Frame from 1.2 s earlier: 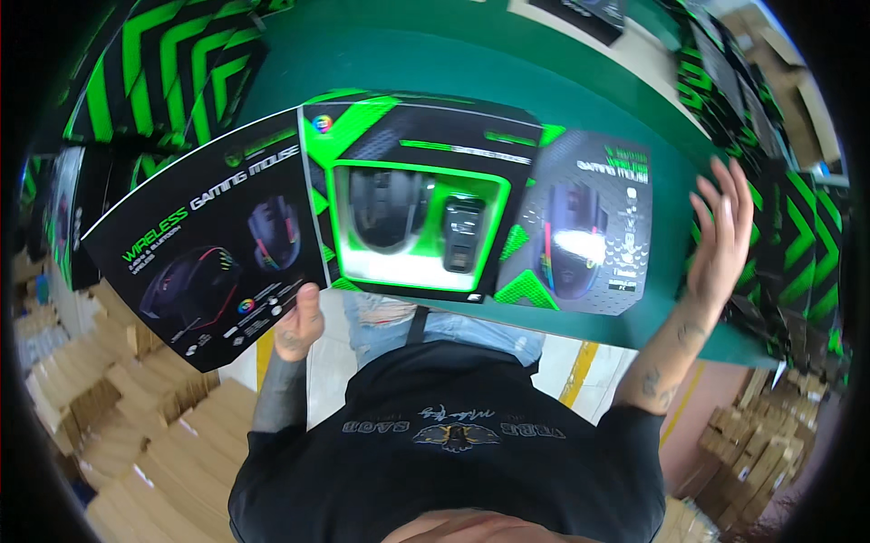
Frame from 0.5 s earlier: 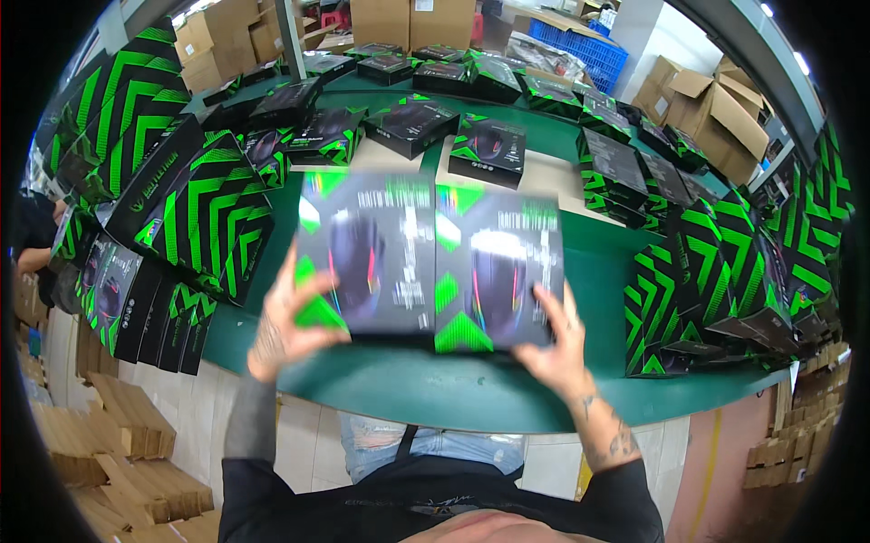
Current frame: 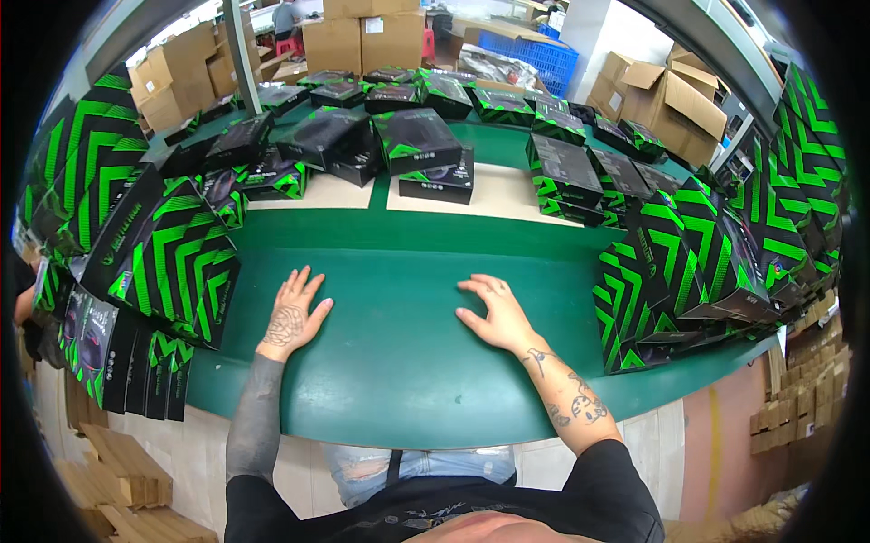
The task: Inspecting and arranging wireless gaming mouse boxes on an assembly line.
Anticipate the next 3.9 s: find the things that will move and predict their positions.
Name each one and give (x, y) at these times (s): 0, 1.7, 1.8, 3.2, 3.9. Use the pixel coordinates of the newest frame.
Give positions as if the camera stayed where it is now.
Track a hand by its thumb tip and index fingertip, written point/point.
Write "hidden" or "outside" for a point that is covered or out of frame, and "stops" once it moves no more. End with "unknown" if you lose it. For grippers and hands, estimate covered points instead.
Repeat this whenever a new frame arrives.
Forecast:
black and green gaming mouse box: (564, 166) (564, 166) (564, 166) (555, 164) (523, 148)
black and green gaming mouse box: (620, 176) (620, 176) (620, 176) (607, 170) (578, 160)
black and green gaming mouse box: (564, 205) (564, 205) (564, 205) (548, 202) (500, 180)
black and green gaming mouse box: (614, 206) (614, 206) (614, 206) (583, 195) (555, 191)
left hand: (329, 303)/(319, 276) (449, 258)/(461, 226) (474, 249)/(486, 213) (493, 159)/(498, 164) (446, 130)/(448, 131)
right hand: (467, 304)/(467, 280) (616, 198)/(619, 212) (625, 203)/(631, 218) (687, 232)/(681, 234) (648, 217)/(636, 210)

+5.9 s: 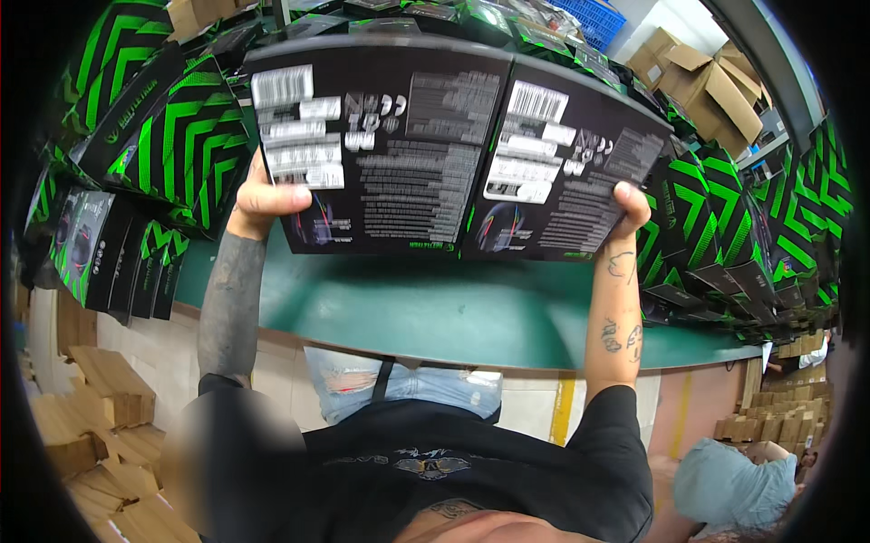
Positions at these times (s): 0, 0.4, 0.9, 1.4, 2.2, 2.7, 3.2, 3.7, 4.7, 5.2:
black and green gaming mouse box: (374, 149) (355, 318) (355, 318) (355, 318) (355, 318) (355, 318) (355, 318) (355, 318) (354, 274) (232, 277)
black and green gaming mouse box: (564, 166) (470, 324) (470, 324) (470, 324) (470, 324) (470, 324) (470, 324) (470, 324) (490, 287) (474, 310)
black and green gaming mouse box: (367, 275) (361, 216) (359, 243) (355, 255) (144, 304) (120, 329) (368, 260) (389, 123) hidden hidden
black and green gaming mouse box: (503, 282) (504, 217) (485, 249) (487, 237) (483, 296) (488, 283) (491, 271) (524, 157) (482, 100) (482, 100)
left hand: (297, 198)/(326, 126) (264, 268)/(279, 241) (305, 262)/(302, 193) (319, 319)/(285, 226) (308, 234)/(304, 211) (280, 303)/(265, 277) (287, 317)/(258, 287) (350, 184)/(330, 116) (275, 297)/(274, 286) (276, 322)/(280, 313)
right hand: (622, 185)/(591, 133) (577, 307)/(587, 280) (550, 282)/(539, 233) (559, 275)/(522, 150) (373, 242)/(388, 153) (445, 252)/(420, 157) (544, 350)/(557, 250) (532, 230)/(577, 184) (545, 214)/(531, 182) (376, 261)/(376, 211)

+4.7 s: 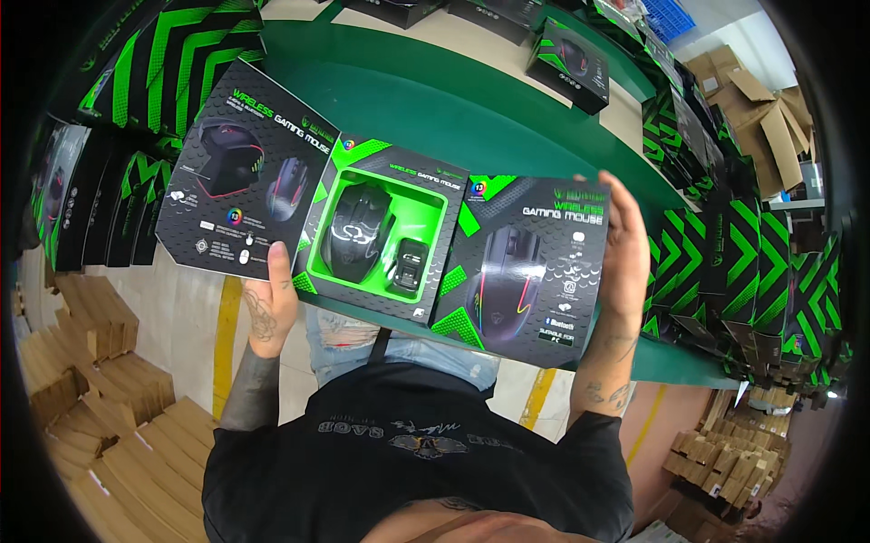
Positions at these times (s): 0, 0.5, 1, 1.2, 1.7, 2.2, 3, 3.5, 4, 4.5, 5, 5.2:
black and green gaming mouse box: (381, 231) (231, 209) (347, 236) (366, 248) (359, 203) (462, 4) stops
black and green gaming mouse box: (523, 269) (500, 286) (517, 279) (517, 279) (497, 241) (595, 32) stops
black and green gaming mouse box: (734, 265) (734, 265) (734, 265) (734, 265) (734, 265) (734, 265) (749, 289) (461, 178) (454, 207) (477, 219) (443, 26) outside
left hand: (280, 244)/(280, 229) (276, 263)/(282, 252) (260, 288)/(277, 274) (279, 314)/(272, 267) (328, 291)/(319, 198) (395, 136)/(397, 84) (415, 183)/(422, 142) (432, 129)/(424, 97) (460, 148)/(453, 114) (364, 137)/(380, 134) outside (366, 1)/(374, 5)
right hand: (621, 224)/(603, 174) (427, 239)/(436, 172) (697, 227)/(629, 171) (629, 291)/(623, 245) (505, 319)/(546, 257) (561, 224)/(597, 200) (724, 332)/(753, 336) (481, 297)/(492, 272) (542, 254)/(532, 190) (511, 289)/(548, 203) (548, 241)/(564, 192) (541, 237)/(586, 201)

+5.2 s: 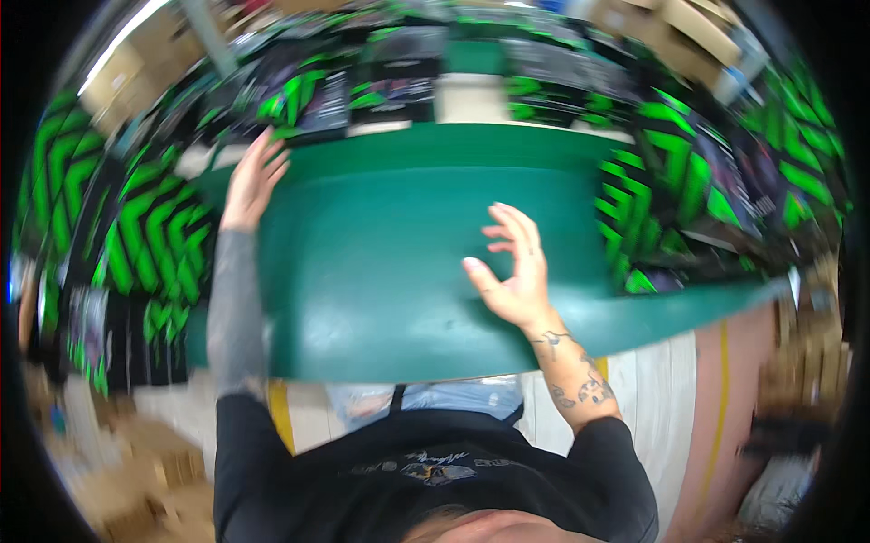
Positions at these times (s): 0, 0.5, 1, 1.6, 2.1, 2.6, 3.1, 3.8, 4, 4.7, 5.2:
black and green gaming mouse box: (693, 170) (708, 181) (422, 237) (385, 242) (388, 235) (338, 178) (309, 165) (260, 145) stops
black and green gaming mouse box: hidden (679, 180) (679, 180) (679, 180) (679, 180) (679, 180) (679, 180) (536, 188) (382, 190) (392, 237) (396, 236)
left hand: (259, 135)/(272, 131) (319, 182)/(307, 165) (375, 199)/(367, 181) (361, 213)/(352, 179) (289, 221)/(299, 221) (255, 165)/(272, 155) (359, 209)/(354, 185) (360, 175)/(401, 173) (334, 193)/(344, 167) (165, 229)/(229, 248) (318, 188)/(328, 171)
right hand: (469, 263)/(493, 210) (687, 241)/(721, 194) (417, 357)/(406, 349) (492, 256)/(451, 219) (458, 281)/(473, 208) (453, 251)/(443, 222) (518, 229)/(553, 193) (502, 275)/(505, 264) (421, 263)/(466, 229) (449, 309)/(454, 193) (447, 291)/(448, 197)

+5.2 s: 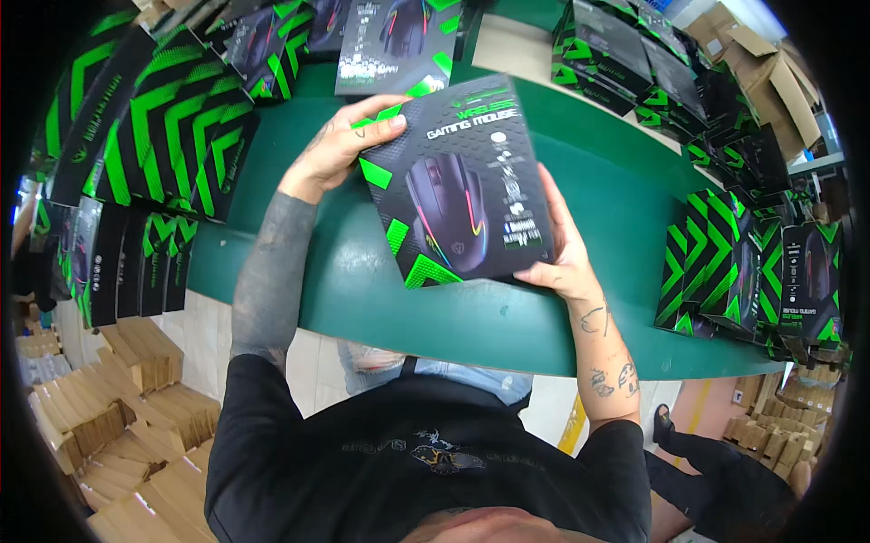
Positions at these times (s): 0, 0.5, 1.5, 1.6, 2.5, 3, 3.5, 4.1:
black and green gaming mouse box: (455, 183) (376, 7) (307, 68) stops
black and green gaming mouse box: (608, 43) (608, 43) (556, 30) (555, 26) (391, 185) (422, 169) (402, 217) (378, 213)
black and green gaming mouse box: (673, 81) (673, 81) (633, 71) (632, 69) (536, 171) (602, 184) (573, 238) (548, 232)
black and green gaming mouse box: (627, 101) (627, 101) (543, 75) (543, 73) (406, 234) stops
black and green gaming mouse box: (726, 152) (726, 152) (630, 108) (630, 107) (537, 226) stops
left hand: (399, 112)/(411, 96) (408, 94)/(402, 32) (520, 3)/(531, 20) (518, 3)/(529, 19) (326, 186)/(346, 182) (360, 200)/(362, 131) (328, 219)/(353, 159) (293, 98)/(321, 88)
right hand: (518, 270)/(541, 168) (530, 195)/(535, 169) (674, 95)/(653, 96) (668, 90)/(647, 91) (602, 175)/(581, 174) (626, 224)/(636, 185) (661, 228)/(647, 186) (579, 151)/(609, 128)

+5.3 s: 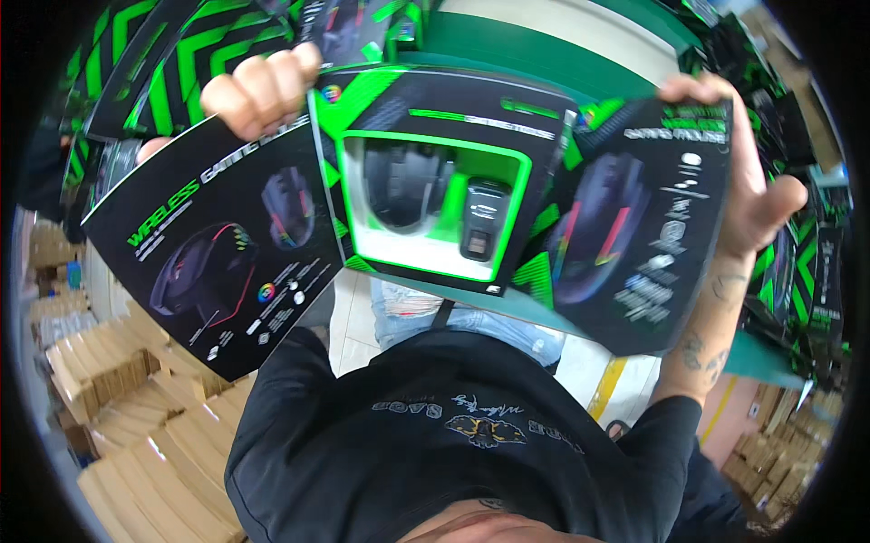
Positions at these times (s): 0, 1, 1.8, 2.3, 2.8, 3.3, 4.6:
black and green gaming mouse box: (347, 30) (347, 30) outside outside outside hidden hidden
black and green gaming mouse box: (435, 183) outside stops
black and green gaming mouse box: (632, 224) (611, 13) stops
black and green gaming mouse box: (436, 178) (436, 178) (436, 178) (436, 178) (436, 179) (444, 158) (420, 179)
black and green gaming mouse box: (572, 177) (572, 177) (572, 177) (572, 177) (573, 177) (629, 170) (610, 205)
left hand: (191, 160)/(251, 148) (418, 28)/outside (397, 38)/outside outside (425, 138)/(408, 85) (390, 166)/(382, 114) (329, 71)/(353, 69)
right hand: (803, 194)/(696, 86) (647, 112)/(680, 77) (635, 144)/(638, 133) (639, 149)/(638, 141) (607, 149)/(614, 119) (633, 224)/(676, 162) (634, 94)/(613, 78)

